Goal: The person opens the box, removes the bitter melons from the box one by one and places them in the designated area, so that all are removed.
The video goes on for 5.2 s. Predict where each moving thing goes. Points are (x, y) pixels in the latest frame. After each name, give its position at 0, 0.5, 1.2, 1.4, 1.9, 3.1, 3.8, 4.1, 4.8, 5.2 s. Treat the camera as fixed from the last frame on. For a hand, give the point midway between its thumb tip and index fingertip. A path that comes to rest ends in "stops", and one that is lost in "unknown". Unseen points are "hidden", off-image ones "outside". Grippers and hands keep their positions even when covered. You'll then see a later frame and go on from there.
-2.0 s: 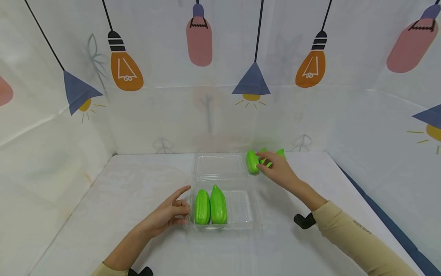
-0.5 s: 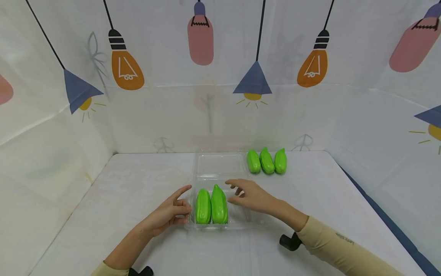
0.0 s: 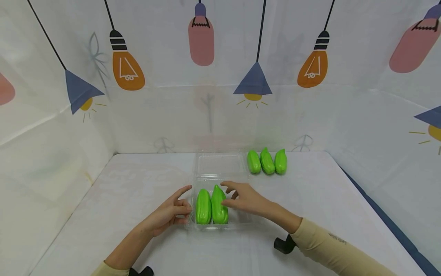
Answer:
green bitter melon: (220, 205) (220, 206) (218, 206) (219, 206) (222, 203) (228, 195) (236, 185) (238, 183) (250, 173) (260, 167)
right hand: (221, 196) (216, 201) (212, 204) (213, 204) (218, 201) (227, 194) (235, 185) (238, 183) (250, 172) (260, 166)

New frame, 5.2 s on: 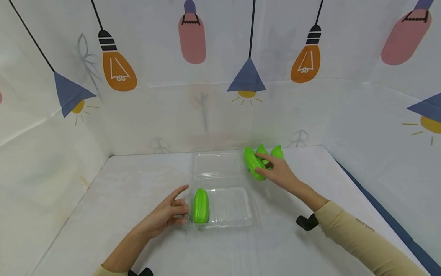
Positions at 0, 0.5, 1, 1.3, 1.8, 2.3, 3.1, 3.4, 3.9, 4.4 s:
green bitter melon: (256, 164) (265, 159) (277, 156) (283, 153) (290, 153) (292, 156) (288, 157) stops
right hand: (256, 163) (265, 158) (279, 154) (286, 151) (292, 150) (295, 154) (290, 154) (291, 154) (293, 155) (295, 154)

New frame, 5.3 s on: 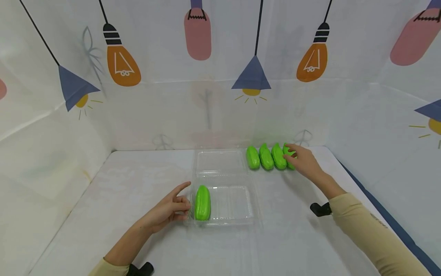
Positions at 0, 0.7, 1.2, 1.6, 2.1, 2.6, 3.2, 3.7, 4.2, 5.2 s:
right hand: (287, 151) (261, 159) (245, 173) (236, 178) (221, 190) (210, 198) (201, 200) (199, 199) (197, 199) (204, 193)

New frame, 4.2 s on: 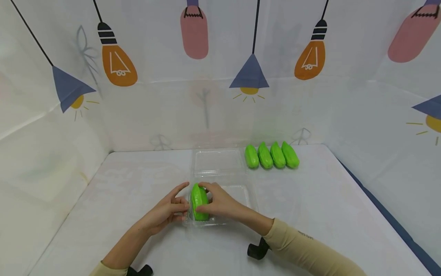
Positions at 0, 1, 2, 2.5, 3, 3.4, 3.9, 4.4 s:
green bitter melon: (200, 202) (206, 197) (219, 185) (229, 175) (241, 167) (251, 162) (262, 156) (276, 153)
right hand: (195, 199) (202, 193) (220, 183) (231, 174) (244, 166) (253, 160) (265, 155) (279, 149)

